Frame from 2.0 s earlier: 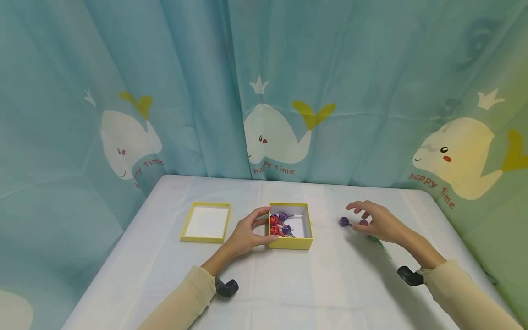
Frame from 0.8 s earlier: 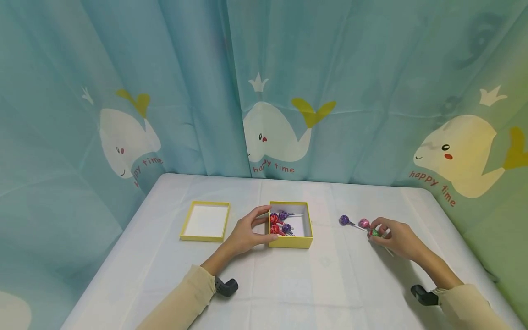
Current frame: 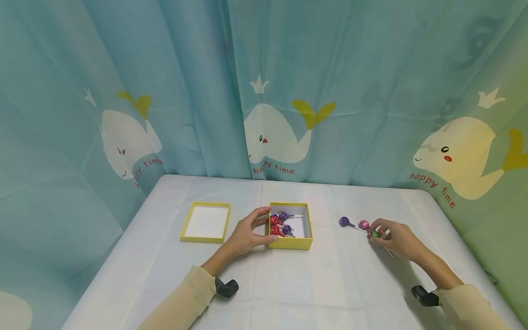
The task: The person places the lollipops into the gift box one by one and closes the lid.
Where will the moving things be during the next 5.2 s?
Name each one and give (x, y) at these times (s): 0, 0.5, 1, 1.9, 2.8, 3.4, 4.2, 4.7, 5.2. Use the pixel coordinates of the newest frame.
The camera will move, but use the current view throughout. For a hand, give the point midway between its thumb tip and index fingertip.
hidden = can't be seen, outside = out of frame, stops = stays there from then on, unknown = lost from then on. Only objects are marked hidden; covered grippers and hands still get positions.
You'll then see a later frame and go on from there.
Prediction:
green and red wrapped lollipop: (375, 236) (371, 230) (356, 214) (305, 197) (286, 213) stops
right hand: (371, 238) (368, 234) (353, 219) (304, 199) (282, 218) stops

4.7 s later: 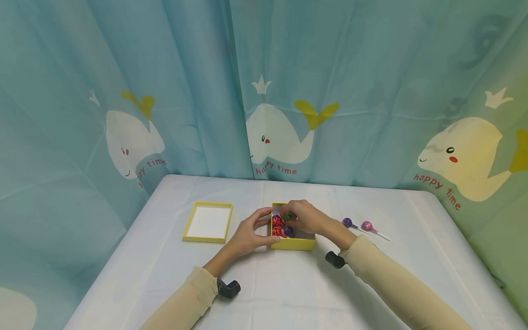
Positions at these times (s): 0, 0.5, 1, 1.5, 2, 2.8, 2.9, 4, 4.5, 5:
purple wrapped lollipop: (348, 223) (348, 223) (348, 223) (348, 223) (348, 223) (347, 221) (347, 221) (342, 215) (325, 201) (300, 202)
right hand: (283, 223) (285, 220) (296, 213) (318, 210) (338, 217) (345, 225) (345, 225) (340, 219) (323, 205) (298, 206)

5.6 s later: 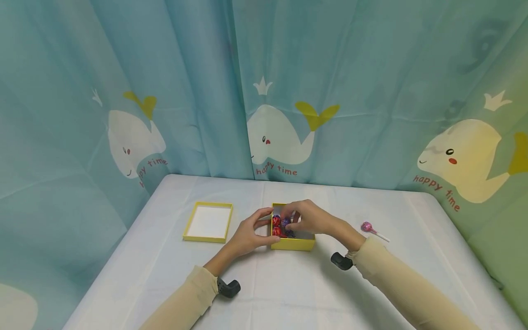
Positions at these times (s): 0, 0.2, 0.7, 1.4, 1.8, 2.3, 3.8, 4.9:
right hand: (284, 226) (282, 229) (281, 231) (283, 232) (282, 232) (287, 225) (359, 220) (363, 228)

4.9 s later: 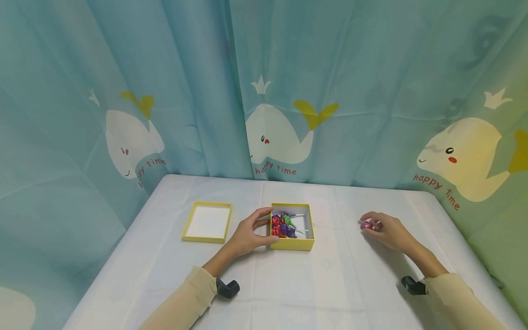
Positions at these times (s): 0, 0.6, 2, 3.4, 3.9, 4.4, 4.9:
pink wrapped lollipop: (367, 225) (367, 224) (351, 205) (293, 208) (286, 215) (282, 220) (281, 220)
right hand: (363, 227) (363, 228) (348, 210) (291, 210) (284, 217) (280, 223) (279, 222)

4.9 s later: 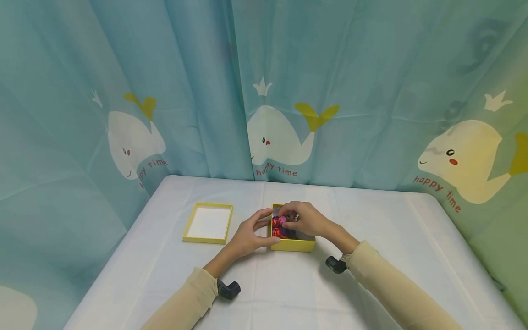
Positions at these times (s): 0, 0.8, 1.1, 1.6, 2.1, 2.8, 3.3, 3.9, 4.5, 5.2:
left hand: (276, 225) (276, 225) (276, 225) (276, 224) (267, 219) (234, 214) (211, 214) (184, 209) (190, 213) (197, 206)
right hand: (280, 223) (281, 222) (281, 222) (282, 220) (282, 216) (255, 217) (240, 221) (223, 218) (222, 217) (226, 210)

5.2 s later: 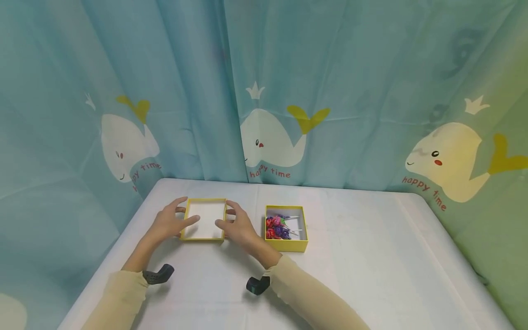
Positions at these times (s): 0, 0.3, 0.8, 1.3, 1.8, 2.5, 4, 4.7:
yellow gift box lid: (204, 219) (211, 208) (223, 196) (235, 193) (240, 192) (245, 196) (287, 218) (287, 220)
left hand: (192, 208) (196, 196) (205, 191) (216, 191) (218, 191) (226, 199) (267, 225) (268, 226)
right hand: (220, 211) (227, 199) (240, 191) (253, 185) (258, 186) (264, 195) (308, 225) (306, 228)

